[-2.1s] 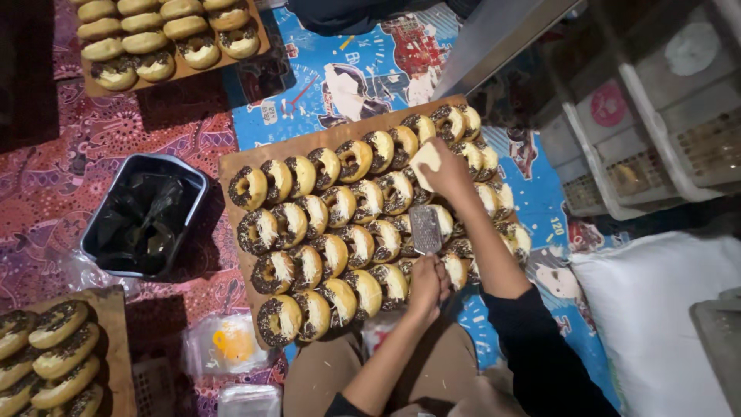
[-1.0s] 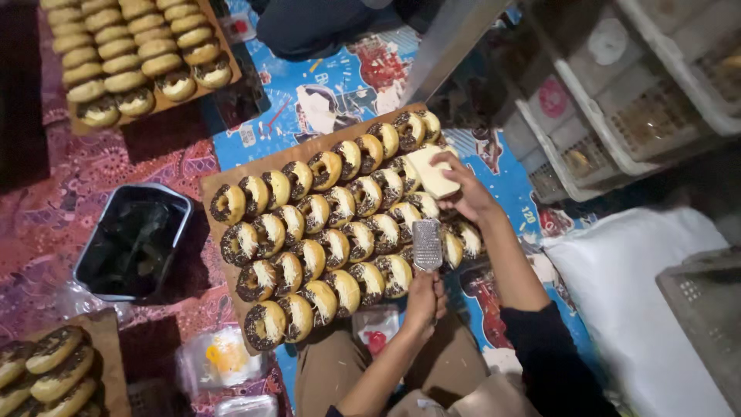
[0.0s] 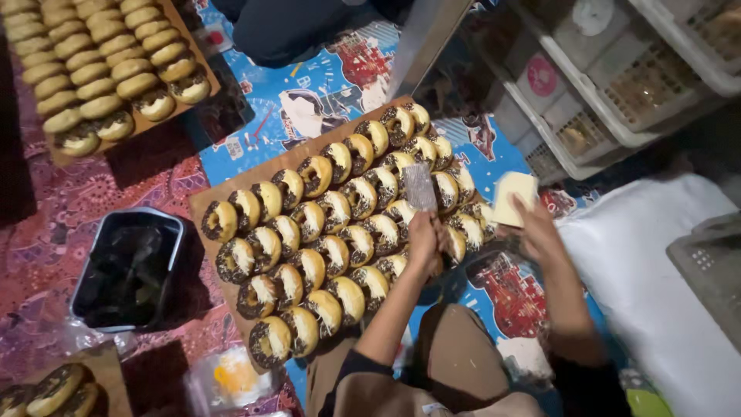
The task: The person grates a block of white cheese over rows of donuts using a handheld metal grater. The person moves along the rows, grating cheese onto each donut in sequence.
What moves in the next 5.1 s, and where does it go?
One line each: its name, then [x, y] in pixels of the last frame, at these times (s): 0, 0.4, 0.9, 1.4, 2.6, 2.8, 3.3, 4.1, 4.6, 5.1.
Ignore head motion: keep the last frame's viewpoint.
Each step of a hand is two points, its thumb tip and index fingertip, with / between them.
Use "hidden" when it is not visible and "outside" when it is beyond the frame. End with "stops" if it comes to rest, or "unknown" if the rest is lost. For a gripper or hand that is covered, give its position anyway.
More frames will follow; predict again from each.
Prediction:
block of white cheese: [514, 198] [419, 152] [406, 165] [402, 157] [399, 161] [401, 155] [436, 143] [430, 138] [464, 143] [448, 143]
handheld metal grater: [419, 188] [407, 175] [397, 173] [412, 194] [408, 189] [429, 215] [425, 159] [458, 191] [448, 149] [457, 171]
left hand: [427, 211]/[434, 220] [418, 193]/[429, 201] [407, 185]/[425, 190] [422, 215]/[432, 222] [418, 205]/[432, 214] [431, 232]/[445, 240] [432, 171]/[447, 182] [454, 206]/[471, 220] [453, 159]/[476, 168] [461, 177]/[476, 193]
right hand: [515, 196]/[509, 192] [419, 164]/[421, 132] [406, 173]/[403, 147] [404, 164]/[401, 140] [399, 166]/[393, 144] [403, 161]/[398, 140] [436, 151]/[435, 126] [430, 139]/[428, 120] [465, 148]/[464, 129] [448, 145]/[448, 131]

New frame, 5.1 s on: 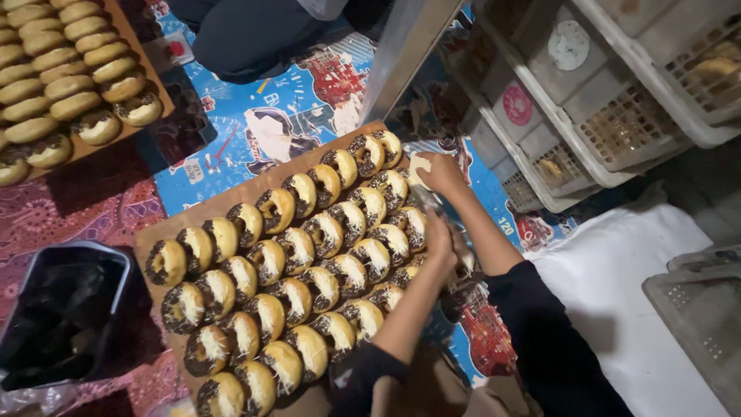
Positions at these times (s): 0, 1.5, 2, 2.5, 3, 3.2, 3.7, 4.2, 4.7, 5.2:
block of white cheese: [418, 169] [174, 241] [185, 217] [202, 230] [214, 210] [224, 219] [229, 219] [252, 211] [270, 190] [283, 190]
handheld metal grater: [426, 202] [172, 252] [191, 285] [203, 239] [229, 258] [224, 236] [253, 259] [253, 218] [290, 240] [279, 199]
left hand: [431, 208]/[446, 225] [191, 261]/[207, 267] [210, 306]/[218, 315] [222, 250]/[235, 258] [244, 276]/[253, 284] [244, 247]/[252, 255] [265, 275]/[272, 283] [269, 227]/[281, 234] [298, 259]/[304, 267] [296, 210]/[308, 220]
right hand: [418, 171]/[418, 156] [177, 247]/[173, 225] [185, 224]/[187, 202] [202, 237]/[199, 215] [211, 213]/[210, 192] [224, 226]/[223, 201] [226, 217]/[226, 199] [251, 216]/[251, 195] [267, 193]/[269, 175] [282, 197]/[280, 177]

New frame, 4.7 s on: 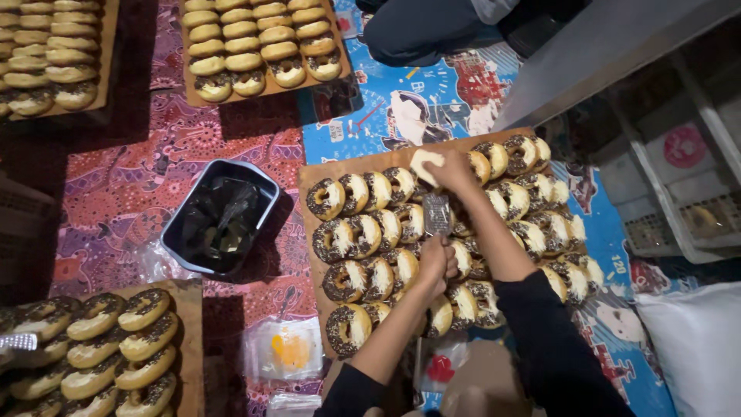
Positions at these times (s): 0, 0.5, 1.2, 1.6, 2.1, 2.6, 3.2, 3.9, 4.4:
block of white cheese: [426, 166] [442, 168] [478, 165] [454, 167] [498, 160] [472, 160] [516, 161] [477, 179] [503, 157]
handheld metal grater: [437, 214] [430, 176] [454, 182] [446, 181] [474, 182] [477, 187] [490, 184] [471, 184] [502, 203]
left hand: [438, 234]/[443, 243] [442, 190]/[452, 202] [455, 199]/[462, 210] [454, 193]/[466, 200] [479, 199]/[485, 209] [481, 199]/[488, 213] [492, 200]/[504, 213] [471, 199]/[500, 201] [496, 219]/[514, 238]
right hand: [424, 167]/[428, 151] [440, 174]/[442, 155] [474, 168]/[479, 147] [453, 165]/[456, 149] [495, 162]/[500, 144] [470, 159]/[476, 148] [513, 162]/[519, 144] [478, 184]/[479, 168] [499, 156]/[504, 141]

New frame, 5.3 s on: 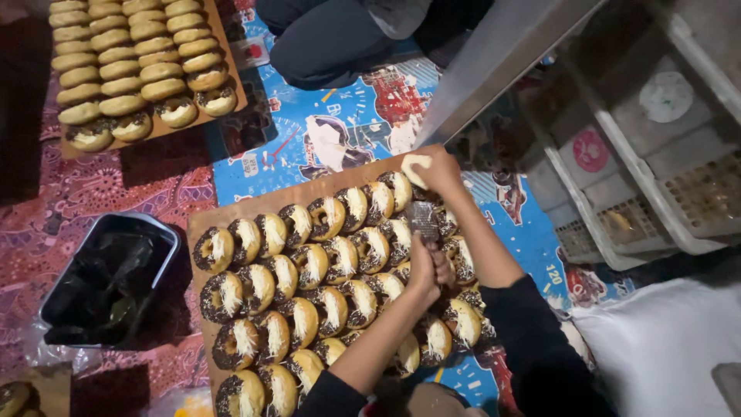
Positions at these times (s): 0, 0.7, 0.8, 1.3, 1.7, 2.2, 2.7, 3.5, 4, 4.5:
block of white cheese: [416, 168] [433, 164] [433, 162] [473, 166] [459, 159] [466, 159] [511, 369] [526, 344] [526, 344] [532, 327]
handheld metal grater: [424, 220] [429, 174] [440, 190] [457, 160] [451, 167] [478, 217] outside hidden hidden hidden
left hand: [415, 228]/[430, 249] [430, 181]/[442, 205] [434, 200]/[446, 226] [455, 170]/[478, 189] [456, 167]/[479, 181] [464, 214]/[480, 252] outside [432, 406]/[425, 400] outside outside
right hand: [413, 164]/[415, 153] [433, 164]/[435, 149] [434, 162]/[435, 147] [475, 164]/[480, 150] [461, 158]/[464, 148] [466, 154]/[472, 145] [531, 380]/[520, 369] outside outside [517, 345]/[542, 353]

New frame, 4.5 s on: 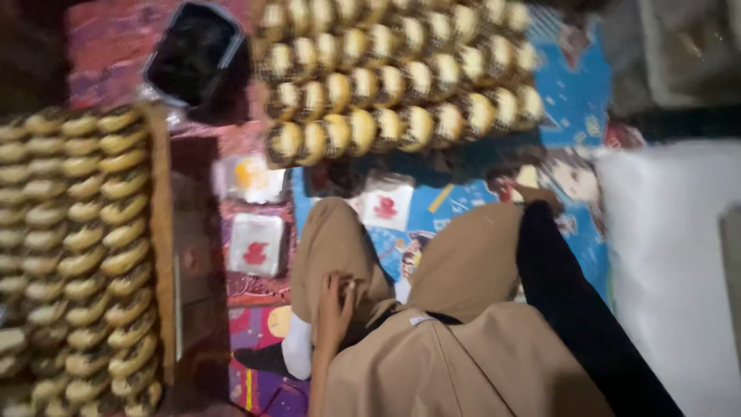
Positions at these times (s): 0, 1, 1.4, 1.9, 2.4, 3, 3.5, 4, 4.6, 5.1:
block of white cheese: [527, 178] [262, 240] [281, 209] stops
thick stack of red-logo plastic bags: [255, 244] [255, 244] [255, 244] [250, 253] [251, 253] [248, 255] [230, 255] [282, 247] [273, 250] [279, 255]
thin stack of red-logo plastic bags: [386, 202] [386, 202] [386, 202] [386, 202] [369, 202] [407, 196] [376, 205] stops
left hand: [351, 285]/[345, 275] [239, 242]/[241, 241] [255, 202]/[253, 198] [242, 254]/[212, 254] [240, 252]/[221, 258] [237, 250]/[229, 255] [206, 260]/[201, 252] [260, 264]/[251, 245] [261, 269]/[239, 262] [259, 269]/[251, 262]
right hand: [505, 188]/[528, 202] [262, 252]/[264, 224] [389, 250]/[393, 239] [400, 231]/[421, 217] [367, 206]/[390, 205] [387, 202]/[396, 195] [301, 237]/[302, 218] [256, 266]/[252, 256] [257, 261]/[265, 252] [247, 261]/[257, 246]

